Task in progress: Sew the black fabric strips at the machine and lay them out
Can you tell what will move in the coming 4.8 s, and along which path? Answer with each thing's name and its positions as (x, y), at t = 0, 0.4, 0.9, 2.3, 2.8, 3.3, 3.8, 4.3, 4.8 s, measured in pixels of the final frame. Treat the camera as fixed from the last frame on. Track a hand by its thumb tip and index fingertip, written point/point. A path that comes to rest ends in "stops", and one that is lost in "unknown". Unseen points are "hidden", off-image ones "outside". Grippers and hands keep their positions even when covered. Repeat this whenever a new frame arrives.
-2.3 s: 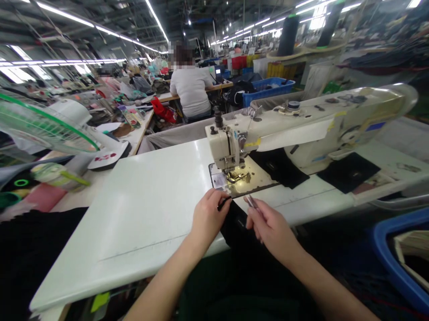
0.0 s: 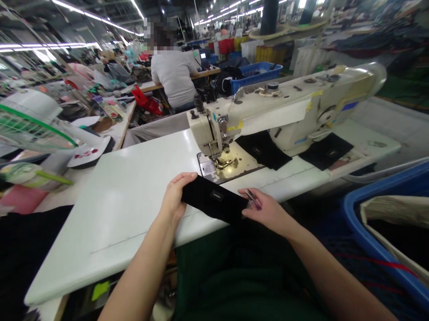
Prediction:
black fabric strip with label: (214, 200) (214, 199) (211, 200) (213, 193) (213, 192) (216, 193) (208, 177) (204, 164) (196, 153)
purple thread snips: (254, 200) (253, 197) (240, 221) (237, 218) (236, 215) (237, 220) (233, 209) (229, 191) (257, 172)
left hand: (198, 174)/(195, 178) (201, 172)/(200, 175) (214, 171)/(213, 171) (211, 169)/(216, 168) (211, 169)/(215, 167) (214, 185)/(220, 182) (222, 208)/(228, 200) (218, 189)/(223, 185) (213, 175)/(217, 172)
right hand: (243, 211)/(238, 192) (241, 201)/(242, 201) (230, 222)/(224, 217) (242, 213)/(230, 210) (241, 213)/(231, 212) (243, 216)/(230, 209) (242, 207)/(228, 201) (233, 190)/(223, 185) (257, 171)/(249, 166)

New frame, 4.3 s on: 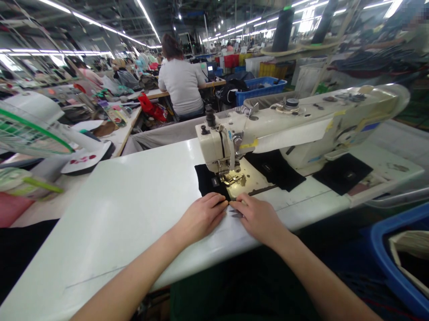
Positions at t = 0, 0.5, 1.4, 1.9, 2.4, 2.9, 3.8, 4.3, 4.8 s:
black fabric strip with label: (211, 183) (203, 169) (200, 164) (163, 179) (158, 189) stops
black fabric strip with label: (276, 169) (276, 169) (276, 170) (256, 208) (227, 227) (215, 233) (234, 238) (239, 271) (227, 261)
purple thread snips: (237, 214) (271, 194) (303, 176) (313, 218) (274, 224) (253, 240) (246, 220) (254, 223) (259, 234)
left hand: (226, 212)/(231, 206) (220, 194)/(225, 190) (217, 186)/(222, 180) (181, 200)/(183, 196) (225, 217)/(230, 217) (212, 195)/(213, 190) (224, 219)/(231, 214) (233, 235)/(226, 231) (231, 231)/(230, 230)
right hand: (243, 212)/(231, 206) (271, 193)/(262, 187) (294, 172)/(294, 169) (288, 210)/(280, 200) (250, 223)/(249, 199) (234, 245)/(237, 248) (231, 221)/(229, 221) (250, 226)/(249, 231) (248, 236)/(246, 241)

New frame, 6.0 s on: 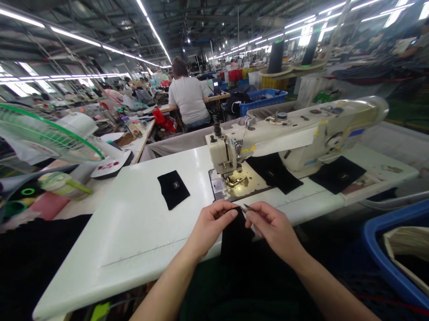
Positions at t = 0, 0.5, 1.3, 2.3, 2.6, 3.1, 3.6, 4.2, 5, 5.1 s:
black fabric strip with label: (237, 237) (229, 231) (219, 224) (226, 218) (225, 216) (226, 211) (225, 210) (225, 209) (225, 196) (225, 195)
purple thread snips: (252, 211) (254, 217) (258, 215) (257, 237) (255, 243) (253, 241) stops
left hand: (239, 212)/(239, 211) (235, 208)/(233, 210) (212, 193)/(219, 196) (223, 187)/(227, 187) (224, 188)/(226, 190) (224, 186)/(228, 185) (224, 186)/(227, 184) (223, 185)/(226, 183) (236, 222)/(240, 205) (235, 221)/(239, 204)
right hand: (246, 212)/(246, 217) (237, 225)/(243, 224) (242, 225)/(242, 220) (245, 236)/(243, 236) (255, 238)/(240, 235) (254, 234)/(244, 234) (255, 234)/(245, 233) stops

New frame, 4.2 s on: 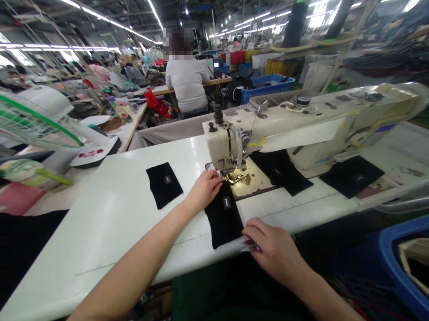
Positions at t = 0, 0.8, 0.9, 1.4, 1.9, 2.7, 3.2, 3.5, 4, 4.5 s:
black fabric strip with label: (223, 214) (223, 199) (224, 197) (217, 182) (212, 175) (203, 162) (201, 161) (185, 169) (169, 180) (169, 180)
black fabric strip with label: (283, 171) (283, 171) (283, 171) (283, 171) (283, 171) (279, 172) (286, 170) (271, 187) (229, 232) (215, 224)
purple thread snips: (251, 246) (253, 249) (252, 247) (243, 221) (243, 202) (303, 184) (322, 180) (305, 193) (262, 227) (258, 236)
left hand: (221, 182)/(225, 180) (235, 227)/(240, 208) (235, 226)/(239, 207) (231, 211)/(234, 204) (227, 202)/(231, 198) (221, 185)/(226, 182) (219, 186)/(224, 178) (197, 194)/(201, 183) (238, 227)/(244, 210) (209, 183)/(211, 182)
right hand: (255, 240)/(246, 241) (255, 242)/(245, 238) (254, 241)/(244, 236) (245, 219)/(238, 214) (245, 202)/(237, 195) (295, 182)/(306, 178) (313, 176)/(314, 171) unknown

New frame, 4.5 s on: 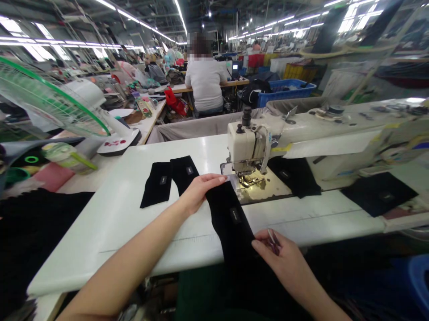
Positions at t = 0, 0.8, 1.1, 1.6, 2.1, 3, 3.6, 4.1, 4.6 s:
black fabric strip with label: (231, 223) (239, 221) (238, 215) (238, 214) (238, 212) (236, 191) (232, 175) (225, 164) (221, 159)
black fabric strip with label: (296, 176) (296, 176) (296, 176) (296, 176) (296, 176) (296, 176) (296, 176) (291, 175) (309, 176)
purple thread snips: (273, 241) (272, 255) (270, 254) (269, 255) (265, 255) (260, 235) (295, 193) (311, 183) (337, 186)
left hand: (228, 182)/(228, 181) (240, 186)/(239, 188) (239, 183)/(241, 184) (238, 183)/(242, 184) (235, 185)/(240, 183) (248, 231)/(253, 223) (242, 207)/(248, 202) (238, 192)/(243, 189) (237, 186)/(241, 182)
right hand: (254, 241)/(254, 244) (265, 249)/(254, 245) (265, 243)/(252, 239) (264, 242)/(253, 238) (271, 244)/(254, 236) (265, 232)/(254, 226) (293, 190)/(287, 184) (306, 181)/(307, 181) (326, 179)/(328, 174)

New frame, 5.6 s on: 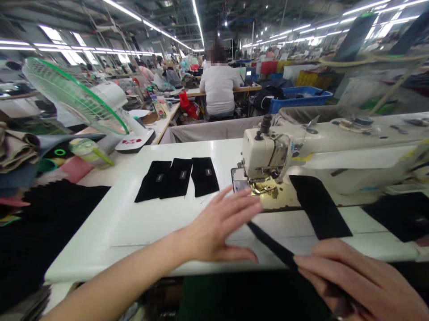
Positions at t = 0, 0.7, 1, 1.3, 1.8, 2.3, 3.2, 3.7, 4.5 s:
black fabric strip with label: (275, 245) (267, 221) (255, 242) (254, 229) (252, 224) (254, 224) (253, 221) (255, 219) (254, 201)
purple thread snips: (345, 303) (296, 242) (286, 254) (298, 254) (284, 251) (282, 269) (276, 264) (272, 260) (330, 235)
left hand: (252, 256)/(259, 210) (261, 225)/(256, 210) (254, 207)/(251, 200) (254, 194)/(249, 191) (251, 187)/(251, 190) (252, 193)/(253, 194) (250, 192)/(254, 191) (248, 198)/(255, 196) (261, 247)/(267, 240)
right hand: (320, 277)/(297, 270) (273, 239)/(273, 238) (266, 257)/(270, 260) (277, 249)/(271, 244) (272, 246)/(268, 239) (285, 260)/(265, 248) (278, 255)/(266, 250) (282, 259)/(267, 250) (327, 234)/(313, 220)

